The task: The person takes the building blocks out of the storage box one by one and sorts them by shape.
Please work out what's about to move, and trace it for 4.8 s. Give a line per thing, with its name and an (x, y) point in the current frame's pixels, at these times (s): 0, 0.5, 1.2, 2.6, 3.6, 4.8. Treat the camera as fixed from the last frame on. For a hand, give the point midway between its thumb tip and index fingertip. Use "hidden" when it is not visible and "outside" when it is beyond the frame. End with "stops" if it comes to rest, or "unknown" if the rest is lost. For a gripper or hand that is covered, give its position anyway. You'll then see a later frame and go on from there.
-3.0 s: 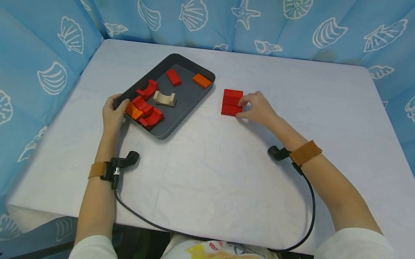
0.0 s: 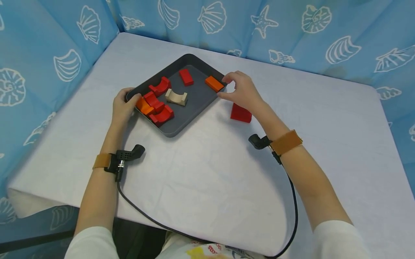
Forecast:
right hand: (223, 89) (215, 85) (207, 82) (194, 81) (192, 83) (192, 85)

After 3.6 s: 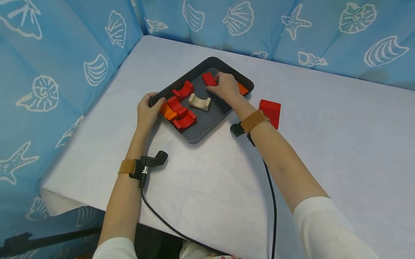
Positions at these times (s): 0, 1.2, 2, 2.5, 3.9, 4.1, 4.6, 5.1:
red rectangular block: (210, 80) (209, 84) (212, 89) (220, 89) (237, 94) (242, 97) (251, 103) (255, 114)
right hand: (215, 86) (216, 89) (219, 94) (227, 94) (244, 99) (248, 102) (259, 107) (262, 117)

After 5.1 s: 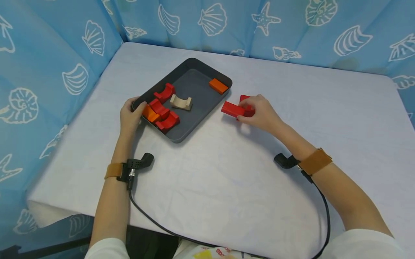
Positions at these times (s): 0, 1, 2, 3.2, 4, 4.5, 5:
red rectangular block: (233, 110) (246, 120) (247, 125) stops
right hand: (241, 112) (253, 123) (254, 126) stops

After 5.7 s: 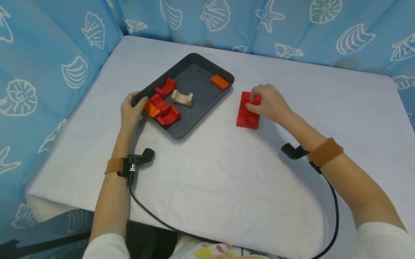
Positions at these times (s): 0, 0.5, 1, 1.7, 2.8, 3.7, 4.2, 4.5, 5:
right hand: (251, 105) (243, 96) (236, 91) (227, 85) (224, 91) (222, 89) (221, 87) (223, 87) (226, 86)

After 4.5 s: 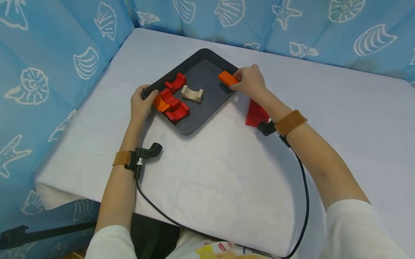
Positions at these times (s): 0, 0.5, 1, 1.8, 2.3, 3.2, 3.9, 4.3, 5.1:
orange rectangular block: (228, 79) (232, 79) (236, 82) (249, 90) (254, 101) (256, 119) (257, 131) stops
right hand: (235, 84) (238, 83) (243, 87) (256, 94) (261, 104) (263, 121) (263, 132) stops

